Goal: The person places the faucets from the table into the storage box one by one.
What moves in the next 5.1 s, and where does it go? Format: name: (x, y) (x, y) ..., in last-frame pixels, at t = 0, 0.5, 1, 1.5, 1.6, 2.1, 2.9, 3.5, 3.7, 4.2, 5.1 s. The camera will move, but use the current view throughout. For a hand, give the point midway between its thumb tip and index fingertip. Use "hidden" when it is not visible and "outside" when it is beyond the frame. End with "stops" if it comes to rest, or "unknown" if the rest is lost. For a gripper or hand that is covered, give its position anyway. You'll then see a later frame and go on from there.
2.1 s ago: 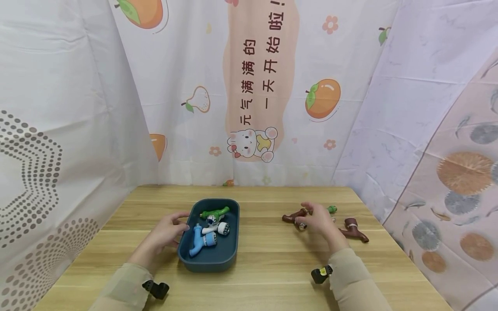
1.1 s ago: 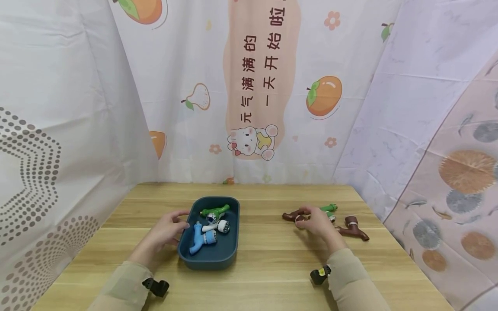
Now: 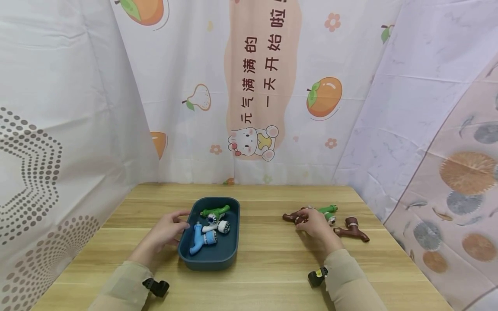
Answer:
brown faucet: (294, 216) (295, 217) (295, 217) (296, 215) (296, 214) (297, 212) (299, 203) (301, 199) (301, 199) (297, 199) (281, 196)
right hand: (296, 222) (297, 222) (298, 222) (300, 221) (300, 221) (300, 219) (303, 211) (305, 207) (305, 207) (302, 207) (284, 202)

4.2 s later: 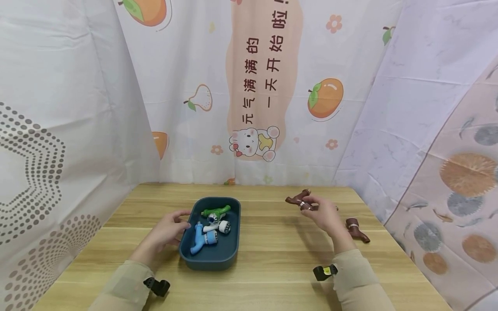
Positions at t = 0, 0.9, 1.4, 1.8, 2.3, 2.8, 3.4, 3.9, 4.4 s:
brown faucet: (298, 200) (282, 196) (273, 192) (264, 191) (254, 196) (243, 197) (228, 205) (219, 215) (211, 227)
right hand: (302, 207) (285, 202) (276, 199) (267, 197) (256, 202) (244, 205) (231, 211) (223, 220) (215, 230)

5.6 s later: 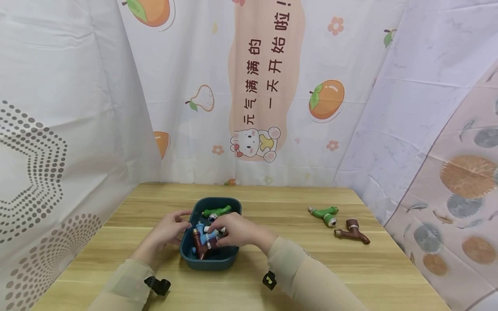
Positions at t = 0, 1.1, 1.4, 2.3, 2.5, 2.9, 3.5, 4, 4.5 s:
right hand: (209, 242) (224, 227) (234, 221) (271, 200) (280, 196) (295, 191) (313, 189) (321, 190) (324, 196)

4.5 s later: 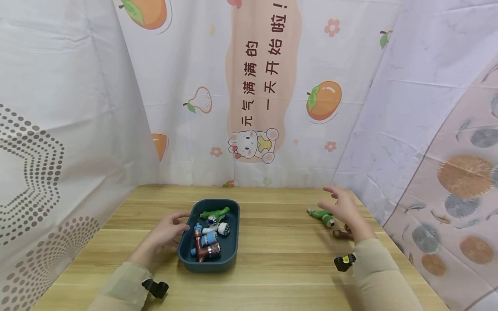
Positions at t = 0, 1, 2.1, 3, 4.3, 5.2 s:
right hand: (322, 196) (323, 210) (323, 218) (323, 220) (322, 221) (322, 215)

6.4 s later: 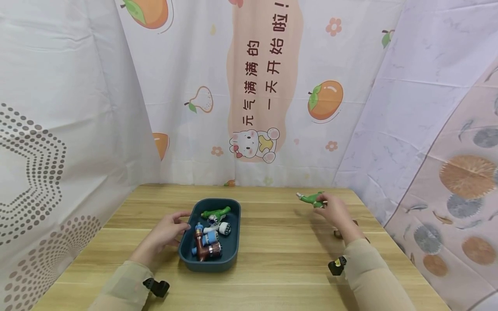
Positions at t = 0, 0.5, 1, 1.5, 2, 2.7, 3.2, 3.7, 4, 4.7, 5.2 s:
green faucet: (313, 200) (305, 199) (295, 198) (285, 198) (274, 198) (257, 202) (247, 205) (235, 210) (229, 214) (219, 223) (212, 228)
right hand: (315, 207) (307, 206) (298, 205) (288, 206) (277, 207) (261, 211) (251, 215) (240, 220) (235, 225) (224, 232) (216, 237)

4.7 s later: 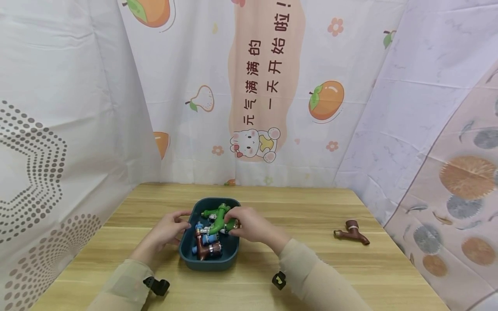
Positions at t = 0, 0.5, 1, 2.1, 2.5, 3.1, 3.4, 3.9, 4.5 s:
green faucet: (219, 222) (212, 227) (205, 233) (209, 235) stops
right hand: (224, 231) (217, 236) (210, 241) (211, 237) (216, 230) (230, 220) (238, 215) (253, 208) (269, 201)

